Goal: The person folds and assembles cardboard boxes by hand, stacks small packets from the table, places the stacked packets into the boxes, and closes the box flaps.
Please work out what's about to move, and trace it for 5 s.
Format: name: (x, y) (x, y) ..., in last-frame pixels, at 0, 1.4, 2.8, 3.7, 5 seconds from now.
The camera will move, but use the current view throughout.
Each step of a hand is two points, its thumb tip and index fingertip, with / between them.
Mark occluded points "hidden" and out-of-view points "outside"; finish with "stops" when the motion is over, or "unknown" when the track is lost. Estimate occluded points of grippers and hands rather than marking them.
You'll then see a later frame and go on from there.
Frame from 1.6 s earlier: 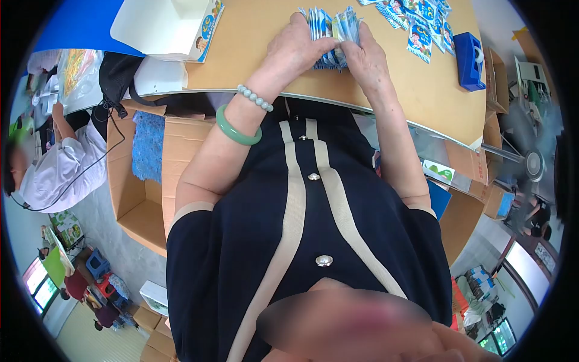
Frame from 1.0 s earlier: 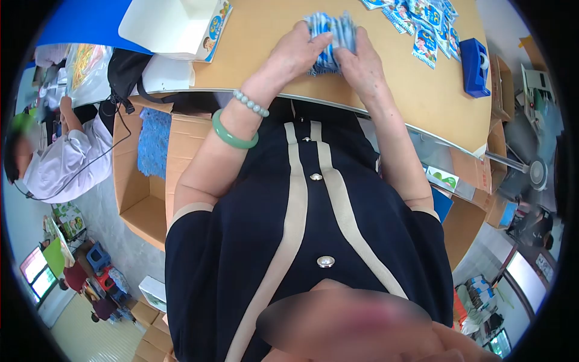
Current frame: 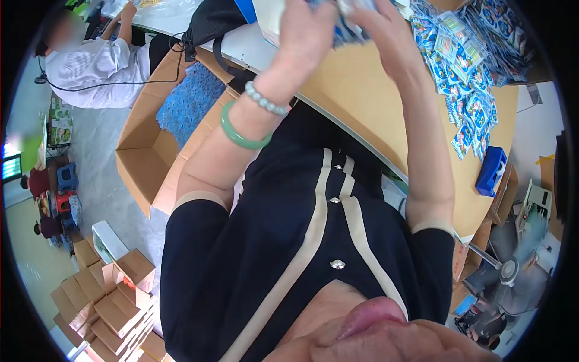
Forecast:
white printed cardboard display box: (271, 20) (343, 57) (365, 65) (355, 61) (350, 55)
stack of blue candy packets: (346, 20) (357, 43) (368, 55) (356, 52) (357, 51)
left hand: (342, 9)/(336, 7) (344, 48)/(339, 44) (347, 38)/(342, 37) (336, 32)/(332, 36) (339, 58)/(332, 53)
right hand: (354, 10)/outside (369, 55)/(381, 48) (395, 48)/(394, 45) (375, 64)/(376, 64) (383, 66)/(383, 62)

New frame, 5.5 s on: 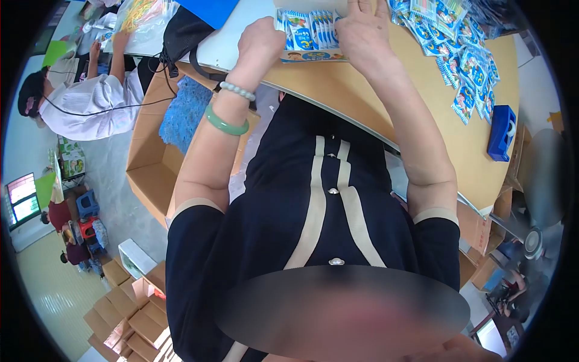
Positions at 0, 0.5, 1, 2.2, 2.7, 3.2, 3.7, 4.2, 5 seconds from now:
white printed cardboard display box: (310, 33) (316, 30) (315, 35) (313, 42) (317, 45) (324, 51) (326, 46) (326, 41) (294, 22)
stack of blue candy packets: (310, 30) (304, 34) (303, 36) (303, 45) (311, 46) (317, 49) (324, 48) (325, 41) (299, 29)
left hand: (287, 29)/(276, 31) (270, 29)/(276, 39) (265, 28)/(272, 38) (264, 29)/(274, 32) (264, 27)/(271, 33) (266, 27)/(273, 33) (275, 28)/(282, 34) (272, 25)/(277, 28) (298, 51)/(296, 49)
right hand: (336, 20)/(335, 8) (298, 35)/(276, 31) (294, 30)/(277, 29) (291, 40)/(284, 39) (283, 37)/(287, 36) (284, 41)/(294, 37) (301, 32)/(290, 33) (355, 17)/(344, 1) (331, 36)/(329, 27)

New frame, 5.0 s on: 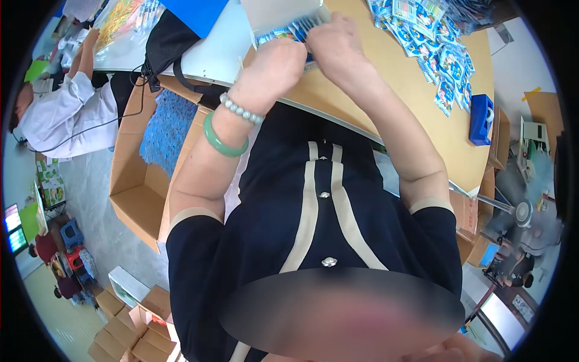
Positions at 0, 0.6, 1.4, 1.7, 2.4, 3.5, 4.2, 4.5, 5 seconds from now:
white printed cardboard display box: (288, 29) (301, 20) (280, 29) (285, 35) (294, 34) stops
stack of blue candy packets: (291, 36) (295, 35) (277, 30) (281, 30) (284, 35) stops
blue candy packet: hidden hidden (372, 56) (370, 63) (359, 67) hidden hidden hidden hidden
left hand: (295, 58)/(293, 56) (319, 52)/(333, 39) (294, 54)/(301, 40) (295, 53)/(300, 44) (349, 72)/(351, 77) (334, 66)/(334, 64) (339, 70)/(334, 62) (339, 69)/(335, 62) (350, 70)/(345, 63)
right hand: (326, 43)/(323, 34) (392, 22)/(392, 11) (375, 69)/(380, 53) (369, 82)/(374, 75) (364, 74)/(370, 66) (423, 75)/(421, 67) (400, 57)/(403, 49) (417, 64)/(415, 57) (350, 89)/(358, 76)

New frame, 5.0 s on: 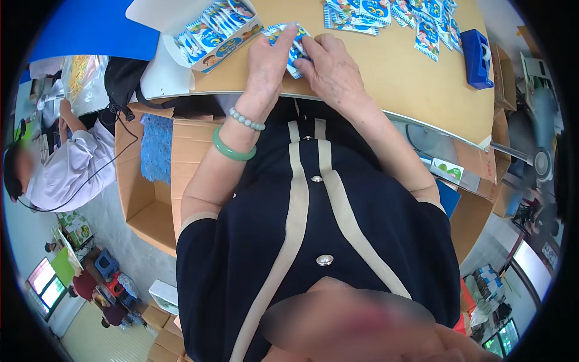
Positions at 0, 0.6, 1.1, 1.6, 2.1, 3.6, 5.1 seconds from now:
stack of blue candy packets: (291, 49) (298, 51) (297, 52) (298, 46) (304, 49) (299, 49) (299, 45)
right hand: (301, 59)/(307, 42) (392, 24)/(391, 13) (382, 13)/(386, 9) (309, 59)/(314, 37) (356, 3)/outside (310, 67)/(322, 43) (325, 42)/(327, 37)

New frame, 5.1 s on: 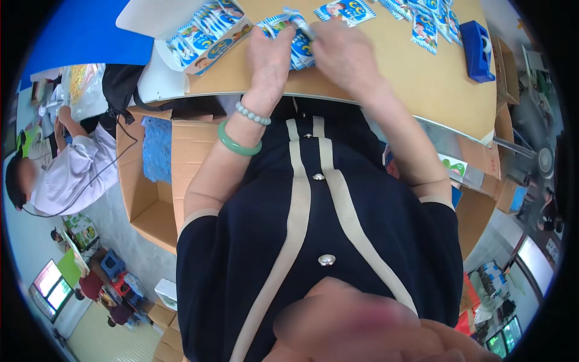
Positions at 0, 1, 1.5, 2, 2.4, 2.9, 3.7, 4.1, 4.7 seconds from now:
stack of blue candy packets: (291, 43) (299, 36) (299, 37) (310, 40) (302, 38) (307, 35) (305, 38) (314, 36) (309, 36)
blue candy packet: (345, 12) (308, 22) hidden hidden hidden hidden hidden hidden hidden
blue candy packet: (424, 31) (424, 31) (424, 31) (423, 28) (314, 25) hidden hidden hidden hidden
blue candy packet: hidden hidden hidden hidden hidden hidden (367, 12) (363, 3) (321, 24)
left hand: (289, 28)/(281, 28) (301, 33)/(285, 27) (314, 30)/(303, 23) (311, 29)/(296, 21) (311, 26)/(297, 21) (310, 29)/(293, 24) (308, 28)/(291, 23) (313, 29)/(295, 23) (311, 27)/(297, 21)
right hand: (316, 38)/(318, 32) (316, 37)/(316, 28) (317, 49)/(319, 31) (422, 41)/(428, 40) (334, 44)/(333, 32) outside (326, 23)/(332, 17) (350, 14)/(364, 5) (332, 30)/(331, 13)

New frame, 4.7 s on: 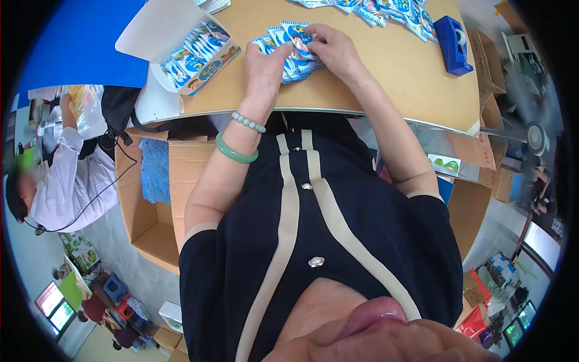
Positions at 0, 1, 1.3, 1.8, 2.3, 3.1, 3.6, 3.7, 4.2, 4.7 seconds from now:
stack of blue candy packets: (289, 52) (296, 48) (292, 51) (293, 50) (297, 50) (294, 49) (299, 49) stops
blue candy packet: hidden (336, 4) (306, 40) hidden hidden hidden hidden hidden hidden hidden
blue candy packet: hidden outside outside outside (296, 1) (300, 34) hidden hidden hidden hidden
blue candy packet: hidden hidden hidden hidden hidden outside outside outside (316, 11) (307, 36)
left hand: (290, 44)/(278, 39) (293, 46)/(276, 41) (295, 46)/(278, 40) (300, 43)/(275, 40) (301, 45)/(276, 40) (308, 39)/(276, 39) (301, 43)/(272, 39) stops
right hand: (310, 45)/(308, 29) (341, 12)/(347, 4) (316, 39)/(321, 31) (308, 32)/(306, 22) (308, 7)/outside (307, 45)/(304, 43) outside outside (327, 11)/(320, 5) (323, 36)/(324, 32)

